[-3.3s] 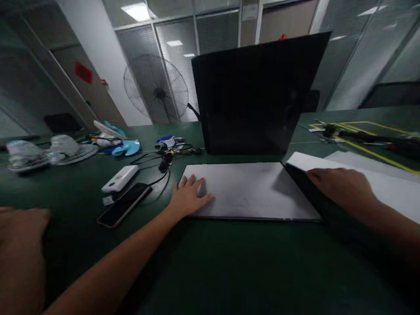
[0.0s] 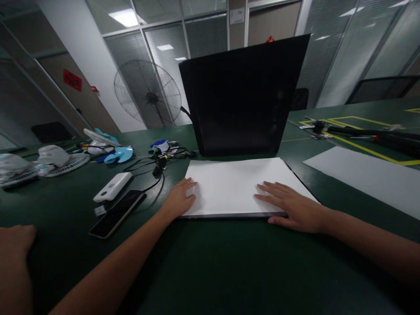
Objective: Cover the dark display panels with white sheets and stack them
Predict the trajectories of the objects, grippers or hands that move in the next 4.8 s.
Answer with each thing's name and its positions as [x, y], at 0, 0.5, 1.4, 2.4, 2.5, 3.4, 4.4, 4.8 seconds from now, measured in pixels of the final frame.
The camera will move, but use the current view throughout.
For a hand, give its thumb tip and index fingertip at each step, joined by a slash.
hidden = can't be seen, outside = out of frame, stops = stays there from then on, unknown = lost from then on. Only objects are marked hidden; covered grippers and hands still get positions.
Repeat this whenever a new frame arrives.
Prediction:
translucent white sheet: [367, 176] [367, 176] [350, 186] [249, 186] [248, 186] [242, 186] stops
right hand: [271, 222]/[255, 196] [290, 179]/[286, 167] [292, 180]/[295, 179] [272, 193]/[271, 172] [276, 188]/[278, 174] [281, 179]/[283, 168] [276, 189]/[277, 176] [277, 189]/[276, 176]

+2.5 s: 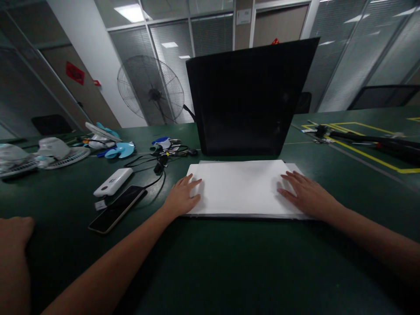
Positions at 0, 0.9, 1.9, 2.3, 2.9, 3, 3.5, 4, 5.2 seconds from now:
dark flat display panel: [245, 191] [245, 191] [245, 191] [245, 191] [245, 191] [245, 191] [245, 191] [244, 189] [253, 184]
translucent white sheet: [251, 187] [245, 187] [242, 187] [242, 187] [242, 187] [242, 187] [242, 187] [243, 186] [254, 180]
left hand: [198, 195]/[201, 181] [190, 191]/[195, 178] [193, 192]/[198, 180] [193, 191]/[198, 180] [193, 191]/[198, 180] [193, 191]/[198, 180] [194, 190]/[194, 178] [191, 184]/[187, 182] [189, 186]/[188, 183]
right hand: [279, 191]/[280, 177] [284, 181]/[286, 171] [279, 192]/[279, 178] [280, 191]/[278, 178] [280, 191]/[278, 178] [280, 191]/[279, 178] [283, 187]/[293, 178] unknown

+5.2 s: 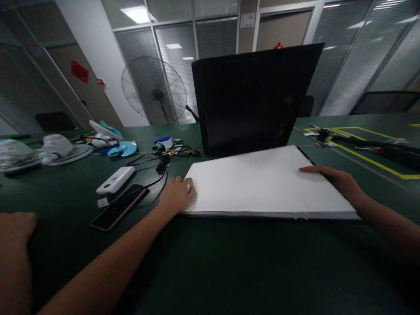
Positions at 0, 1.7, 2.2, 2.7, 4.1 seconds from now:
dark flat display panel: [256, 186] [355, 198] [376, 195] [380, 196] [261, 216]
translucent white sheet: [256, 182] [362, 193] [389, 184] [393, 187] [406, 180]
left hand: [192, 186]/[190, 183] [316, 189]/[310, 189] [337, 198]/[345, 197] [334, 201]/[339, 200] [260, 265]/[292, 243]

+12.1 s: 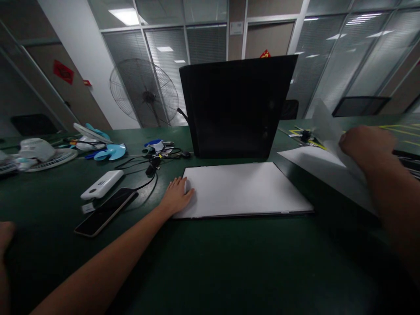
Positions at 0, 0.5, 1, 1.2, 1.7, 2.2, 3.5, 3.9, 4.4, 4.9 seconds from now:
opaque white sheet: hidden [259, 151] [234, 188] [234, 188] [235, 190] [235, 189] hidden hidden hidden hidden
translucent white sheet: [315, 164] [315, 164] [315, 164] [315, 164] [315, 164] [358, 181] [239, 190] [235, 190] stops

